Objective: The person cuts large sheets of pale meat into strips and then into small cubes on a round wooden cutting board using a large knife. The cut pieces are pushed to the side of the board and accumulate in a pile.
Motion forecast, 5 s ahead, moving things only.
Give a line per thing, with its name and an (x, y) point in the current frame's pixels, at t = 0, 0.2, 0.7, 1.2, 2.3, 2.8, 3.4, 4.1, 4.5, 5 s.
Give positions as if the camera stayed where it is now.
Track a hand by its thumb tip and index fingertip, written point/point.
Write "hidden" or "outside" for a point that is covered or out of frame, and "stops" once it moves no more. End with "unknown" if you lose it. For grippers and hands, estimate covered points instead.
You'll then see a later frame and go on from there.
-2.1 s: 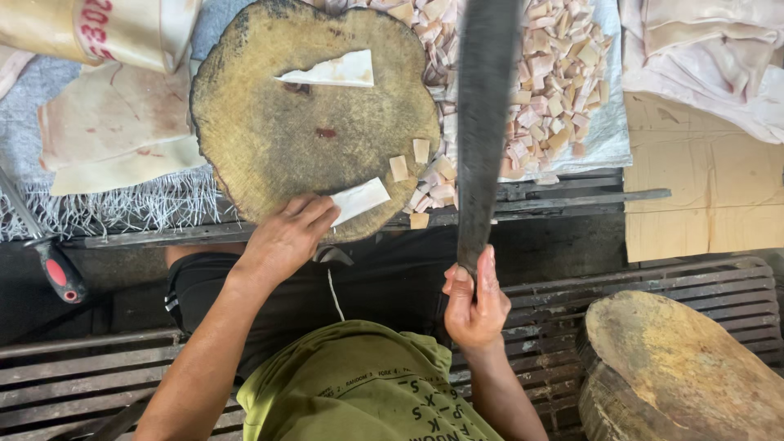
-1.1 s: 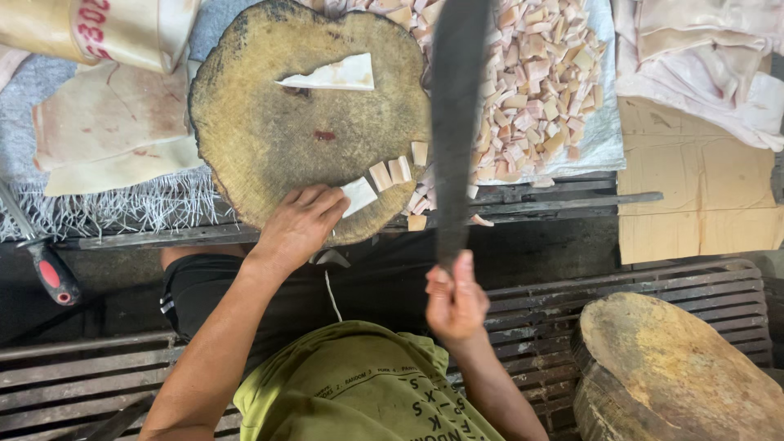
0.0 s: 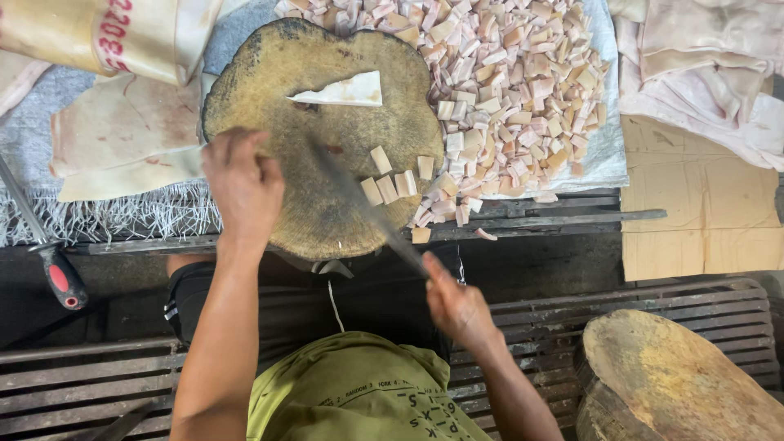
large knife with wooden handle: (382, 223) (454, 186) (449, 195) (503, 165) (419, 200) (379, 223) (393, 204) (334, 135) (226, 108) (241, 112)
tapered white meat strip: (344, 92) (344, 92) (364, 123) (374, 207) (373, 208) (360, 215) hidden hidden hidden hidden
piece of pale meat sheet: (125, 123) (125, 123) (125, 123) (125, 123) (125, 123) (125, 123) (125, 123) (125, 123) (125, 123) (148, 130)
left hand: (259, 158)/(263, 135) (318, 132)/(315, 91) (349, 132)/(347, 126) (351, 228)/(353, 203) (360, 221)/(355, 209) (352, 233)/(345, 216) (360, 241)/(357, 242) (276, 161)/(269, 139) (193, 150)/(173, 118) (198, 114)/(192, 110)
right hand: (433, 286)/(433, 254) (463, 236)/(474, 206) (454, 244)/(464, 212) (478, 284)/(505, 260) (432, 287)/(443, 259) (418, 305)/(420, 269) (446, 274)/(440, 246) (348, 182)/(350, 141) (246, 151)/(251, 110) (255, 151)/(261, 109)

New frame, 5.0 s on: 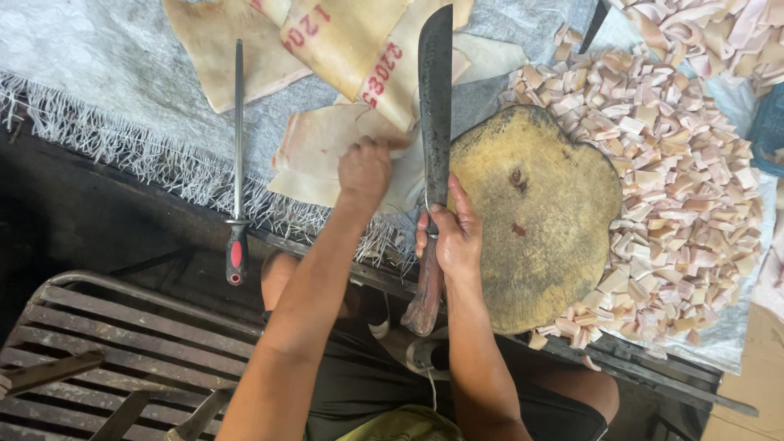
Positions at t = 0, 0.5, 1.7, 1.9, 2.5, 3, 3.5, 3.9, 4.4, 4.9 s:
large knife with wooden handle: (436, 169) (461, 183) (579, 298) (603, 302) (534, 288) (523, 297) (529, 287) (682, 317) (521, 292) (550, 279)
piece of pale meat sheet: (337, 141) (403, 170) (553, 223) (509, 249) (459, 260) (459, 260) (465, 256) (468, 259) (459, 252) (454, 280)
left hand: (385, 146)/(380, 140) (384, 144)/(403, 133) (567, 251)/(549, 215) (504, 275)/(492, 239) (448, 275)/(443, 256) (447, 279)/(439, 257) (456, 283)/(447, 264) (457, 284)/(450, 265) (451, 281)/(442, 258) (457, 314)/(450, 293)
right hand: (434, 208)/(451, 171) (460, 226)/(475, 190) (561, 345)/(586, 314) (574, 362)/(602, 331) (526, 359)/(549, 331) (517, 369)/(542, 338) (517, 366)/(542, 340) (605, 416)/(652, 423) (512, 357)/(537, 329) (534, 353)/(562, 326)

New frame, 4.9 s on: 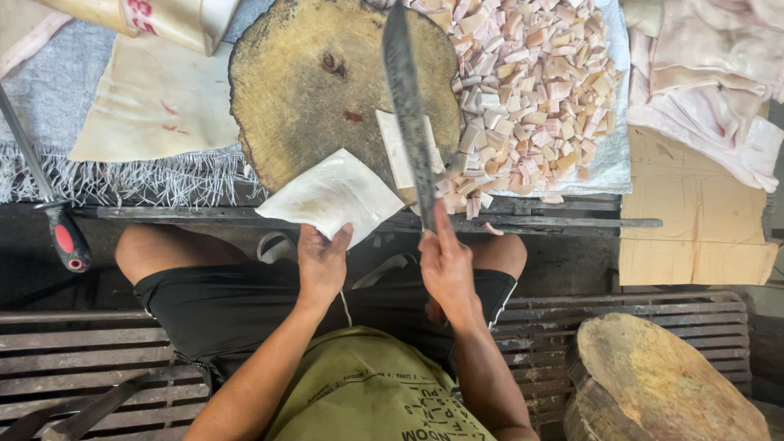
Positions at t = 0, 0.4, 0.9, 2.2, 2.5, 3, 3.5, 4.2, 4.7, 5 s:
large knife with wooden handle: (419, 159) (407, 189) (394, 178) (400, 181) (395, 173) (414, 157) (401, 185) (370, 180) (373, 187) (379, 180)
piece of pale meat sheet: (333, 196) (331, 160) (346, 166) (351, 158) (354, 168) (355, 175) (358, 187) (337, 167) stops
left hand: (347, 227)/(336, 210) (337, 190)/(315, 156) (347, 196)/(331, 183) (364, 195)/(366, 202) (364, 167)/(321, 115) (353, 175)/(324, 119) (330, 172)/(325, 157) (324, 190)/(325, 173) (324, 198)/(324, 182) (345, 180)/(322, 148)
right hand: (431, 236)/(443, 200) (428, 259)/(434, 224) (414, 258)/(421, 221) (418, 253)/(426, 216) (416, 244)/(421, 203) (425, 232)/(440, 193) (424, 254)/(429, 218) (405, 249)/(402, 213) (404, 257)/(403, 218) (401, 252)/(408, 212)

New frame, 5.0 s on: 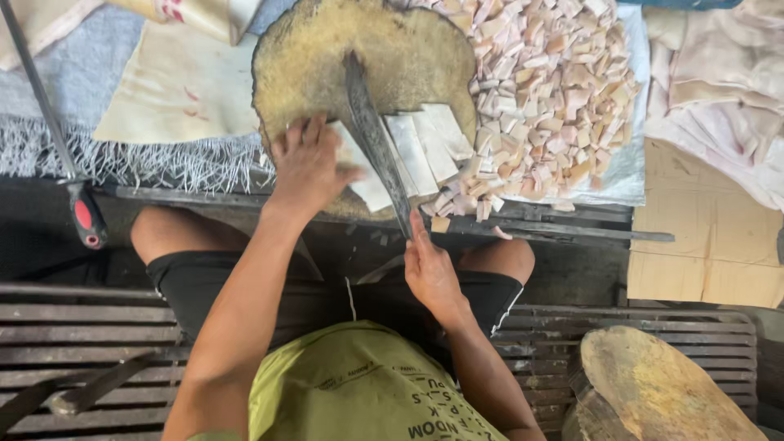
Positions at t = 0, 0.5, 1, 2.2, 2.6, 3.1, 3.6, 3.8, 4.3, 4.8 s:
large knife with wooden handle: (391, 178) (403, 152) (403, 190) (476, 191) (472, 190) (469, 191) (453, 193) (448, 197) (475, 166) (458, 176)
piece of pale meat sheet: (356, 165) (366, 185) (360, 176) (364, 168) (364, 168) (364, 168) (372, 184) (377, 192) (382, 189) (384, 184)
white rectangular meat strip: hidden hidden hidden hidden (428, 141) (374, 71) stops
left hand: (358, 176)/(337, 143) (341, 182)/(340, 173) (339, 167)/(338, 157) (375, 189)/(425, 167) (397, 163)/(426, 132) (371, 146)/(379, 101) (360, 202)/(366, 140) (353, 204)/(346, 153) (361, 221)/(334, 183) (359, 216)/(348, 189)
right hand: (409, 251)/(418, 212) (423, 229)/(432, 189) (432, 261)/(439, 224) (469, 229)/(484, 202) (466, 231)/(482, 203) (464, 232)/(479, 202) (452, 240)/(467, 206) (445, 248)/(463, 210) (471, 266)/(494, 231) (464, 264)/(482, 230)

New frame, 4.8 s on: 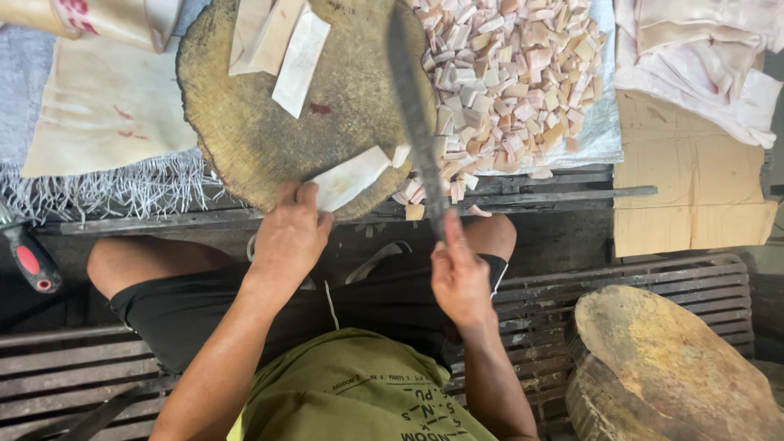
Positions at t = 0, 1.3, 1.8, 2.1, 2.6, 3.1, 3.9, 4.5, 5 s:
large knife with wooden handle: (424, 159) (423, 159) (433, 157) (432, 152) (426, 163) (394, 193) (492, 143) (455, 145) (420, 169)
white rectangular meat strip: (300, 64) (300, 64) (300, 64) (300, 64) (300, 64) (300, 64) (318, 55) (367, 178) (359, 185)
left hand: (328, 216)/(311, 189) (342, 208)/(328, 193) (350, 202)/(339, 190) (356, 203)/(345, 195) (362, 207)/(346, 192) (347, 206)/(344, 188) (329, 98)/(299, 56) (339, 206)/(344, 171) (330, 210)/(329, 187)
right hand: (444, 250)/(456, 213) (422, 258)/(423, 234) (425, 262)/(446, 234) (444, 265)/(464, 229) (440, 274)/(455, 241) (418, 277)/(425, 237) (488, 201)/(503, 166) (459, 257)/(478, 223) (437, 256)/(448, 216)

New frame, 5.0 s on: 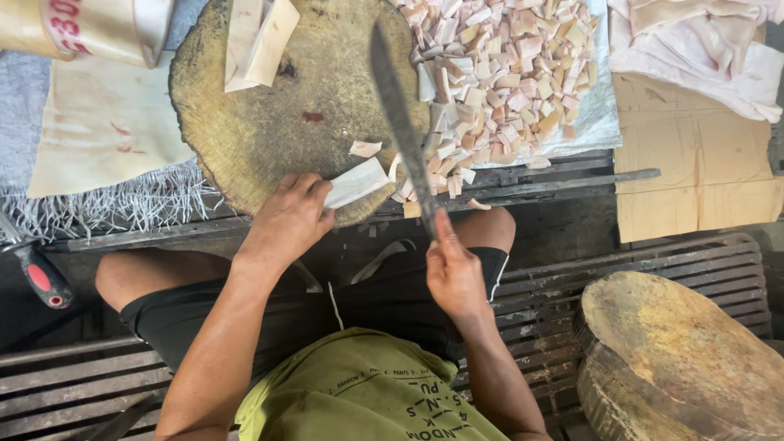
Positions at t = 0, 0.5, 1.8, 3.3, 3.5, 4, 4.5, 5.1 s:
large knife with wooden handle: (415, 165) (387, 185) (486, 144) (475, 109) (461, 136) (437, 147) (406, 163) (441, 137)
pinkish meat strip: (271, 43) (271, 43) (271, 43) (280, 40) (302, 54) (352, 183) (346, 186) (344, 187)
left hand: (328, 212)/(326, 189) (329, 210)/(327, 186) (353, 204)/(339, 177) (273, 83)/(256, 58) (297, 80)/(283, 66) (322, 217)/(327, 199) (305, 216)/(325, 199) (312, 212)/(329, 197)
right hand: (437, 252)/(446, 211) (420, 260)/(420, 220) (457, 269)/(478, 247) (482, 167)/(495, 132) (463, 194)/(476, 159) (448, 242)/(464, 203) (436, 252)/(441, 214) (449, 253)/(467, 218)

